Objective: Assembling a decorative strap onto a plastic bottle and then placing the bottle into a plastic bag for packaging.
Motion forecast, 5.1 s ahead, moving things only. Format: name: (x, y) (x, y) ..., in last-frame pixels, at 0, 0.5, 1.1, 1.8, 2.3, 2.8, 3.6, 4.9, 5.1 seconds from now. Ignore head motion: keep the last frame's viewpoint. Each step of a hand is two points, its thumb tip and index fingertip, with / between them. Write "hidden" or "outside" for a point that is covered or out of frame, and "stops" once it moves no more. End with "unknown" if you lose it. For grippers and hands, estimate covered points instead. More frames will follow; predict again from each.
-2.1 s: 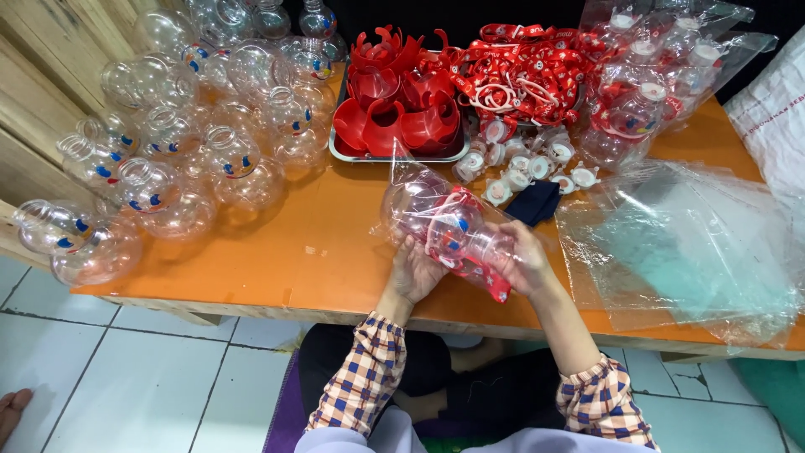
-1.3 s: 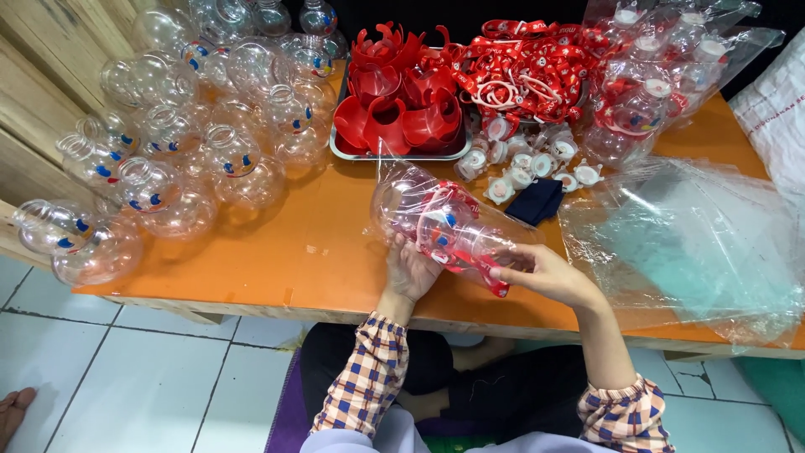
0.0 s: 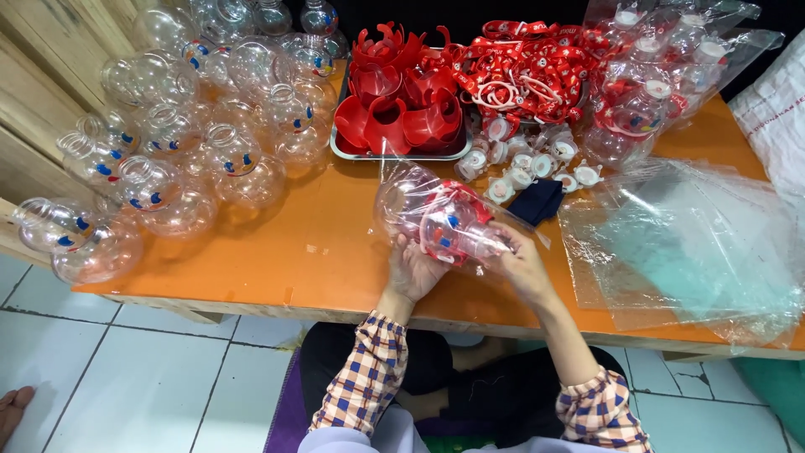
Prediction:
clear bottle with red strap in a plastic bag: (443, 220) (445, 219) (449, 222) (479, 209) (451, 227) (446, 222) (446, 221) (453, 219) (454, 222)
left hand: (398, 226)/(436, 214) (404, 228)/(436, 209) (418, 236)/(442, 219) (449, 276)/(460, 262) (457, 273)/(434, 188) (449, 258)/(421, 183) (449, 251)/(429, 181) (406, 176)/(406, 165) (410, 176)/(410, 162)
right hand: (495, 256)/(486, 224) (501, 236)/(496, 215) (491, 243)/(486, 201) (512, 224)/(509, 181) (459, 256)/(439, 195) (425, 199)/(422, 193) (503, 142)/(505, 119) (532, 166)/(530, 154) (531, 173)/(526, 161)

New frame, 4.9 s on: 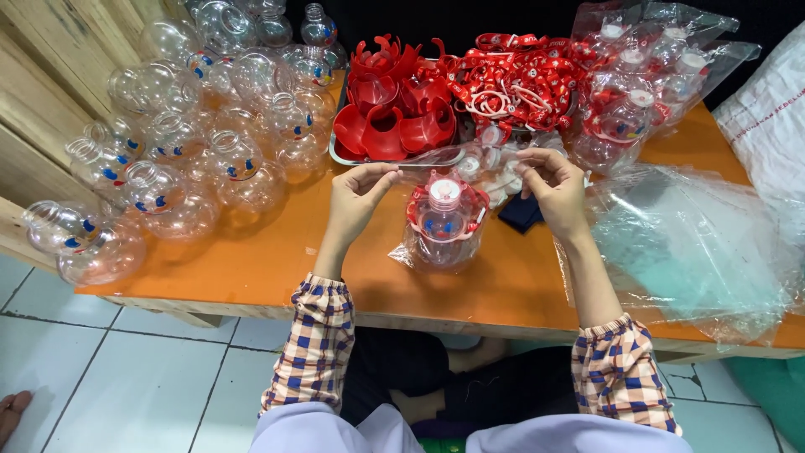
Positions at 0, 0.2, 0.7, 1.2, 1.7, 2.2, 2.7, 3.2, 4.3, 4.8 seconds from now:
left hand: (398, 174)/(398, 163) (401, 174)/(401, 161) (391, 171)/(394, 160) (388, 172)/(394, 159) (388, 172)/(398, 162) (386, 174)/(399, 172) (398, 175)/(400, 167) (397, 175)/(386, 150) (409, 177)/(414, 166) (435, 192)/(432, 179)
right hand: (520, 165)/(518, 153) (519, 172)/(513, 160) (516, 175)/(518, 160) (525, 181)/(521, 184) (522, 179)/(522, 188) (527, 183)/(516, 189) (510, 188)/(509, 188) (511, 186)/(509, 185) (501, 186)/(495, 170) (470, 195)/(474, 185)

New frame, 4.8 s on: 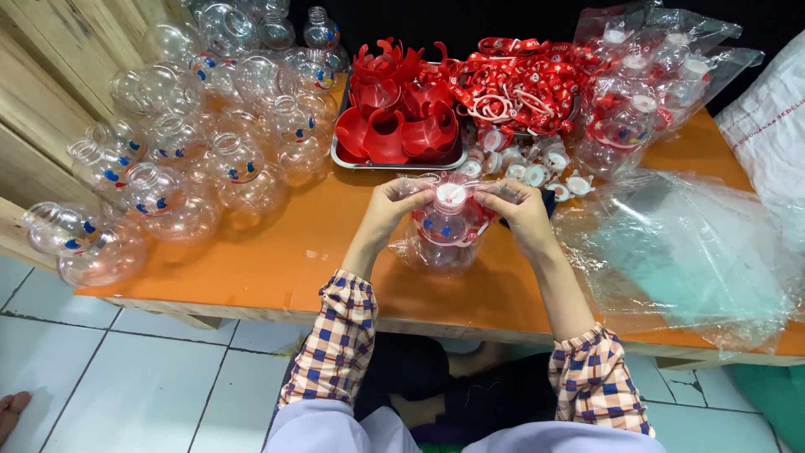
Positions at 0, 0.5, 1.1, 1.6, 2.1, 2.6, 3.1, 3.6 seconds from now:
clear bottle with red strap in a plastic bag: (448, 221) (447, 225) (446, 223) (450, 223) (450, 222) (451, 222) (467, 198) (473, 213)
left hand: (437, 196)/(434, 183) (428, 187)/(430, 177) (404, 182)/(410, 169) (411, 182)/(411, 162) (403, 185)/(404, 168) (451, 275)/(416, 212) (473, 246)/(437, 191) (476, 258)/(440, 208)
right hand: (472, 200)/(477, 190) (473, 191)/(470, 186) (503, 197)/(493, 179) (513, 193)/(507, 177) (523, 194)/(520, 182) (441, 262)/(474, 220) (467, 229)/(494, 196) (453, 250)/(506, 211)

